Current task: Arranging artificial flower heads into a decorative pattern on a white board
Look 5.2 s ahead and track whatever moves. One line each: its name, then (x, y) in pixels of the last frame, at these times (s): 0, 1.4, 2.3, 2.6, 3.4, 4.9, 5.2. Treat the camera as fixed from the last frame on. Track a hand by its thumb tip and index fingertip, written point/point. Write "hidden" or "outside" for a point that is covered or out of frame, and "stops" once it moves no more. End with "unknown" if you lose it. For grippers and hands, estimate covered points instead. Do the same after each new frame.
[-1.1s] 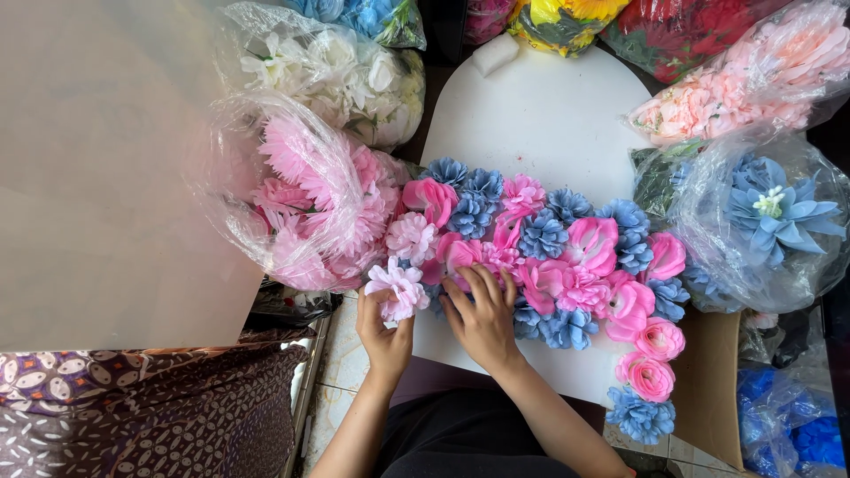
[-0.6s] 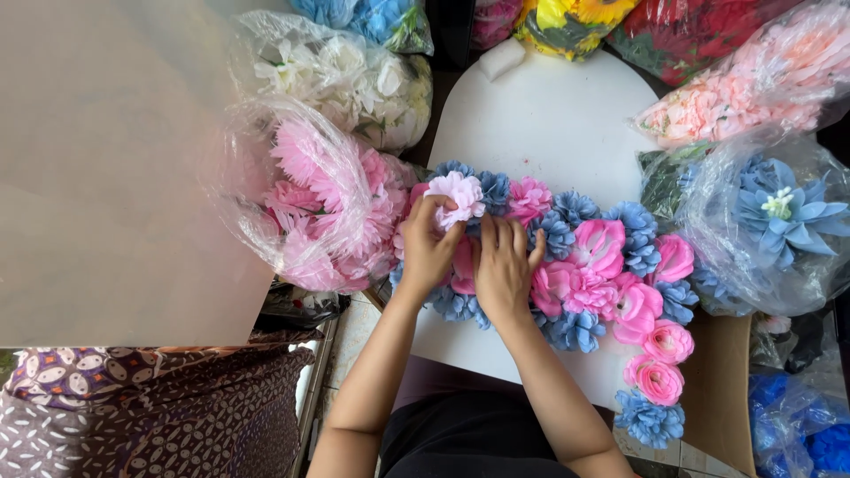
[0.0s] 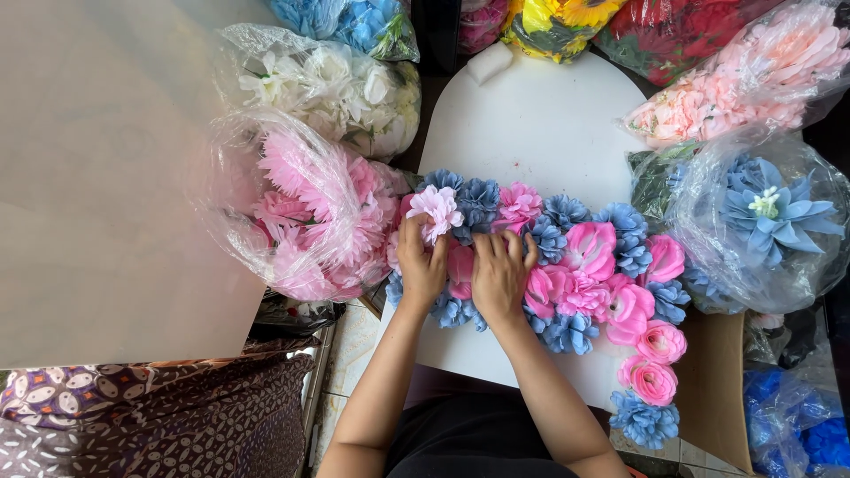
pale pink flower head: (434, 211) (474, 222) stops
blue flower head: (471, 219) (519, 240) (497, 329) (569, 359) (616, 342) stops
left hand: (444, 231)/(435, 224) (477, 243)/(474, 234) (500, 354)/(494, 328) (563, 371)/(563, 347) (600, 354)/(607, 344) (605, 369)/(608, 348) (592, 350)/(606, 338)
right hand: (478, 245)/(473, 239) (532, 262)/(526, 262) (508, 343)/(501, 337) (585, 363)/(589, 349) (702, 360)/(703, 356) (701, 329)/(710, 318) (657, 331)/(673, 315)

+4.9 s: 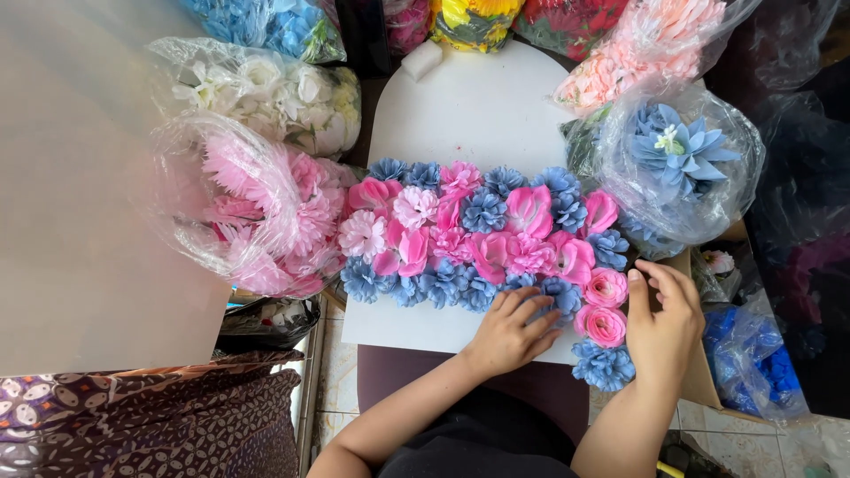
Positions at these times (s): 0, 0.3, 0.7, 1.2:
pink ranunculus flower head: (604, 287) (604, 288) (609, 288) (553, 303)
left hand: (558, 329)/(558, 309) (543, 312)/(553, 299) (544, 323)/(560, 306) (535, 324)/(529, 296)
right hand: (634, 277)/(641, 265) (604, 289)/(618, 273) (606, 287)/(628, 258) (548, 306)/(562, 261)

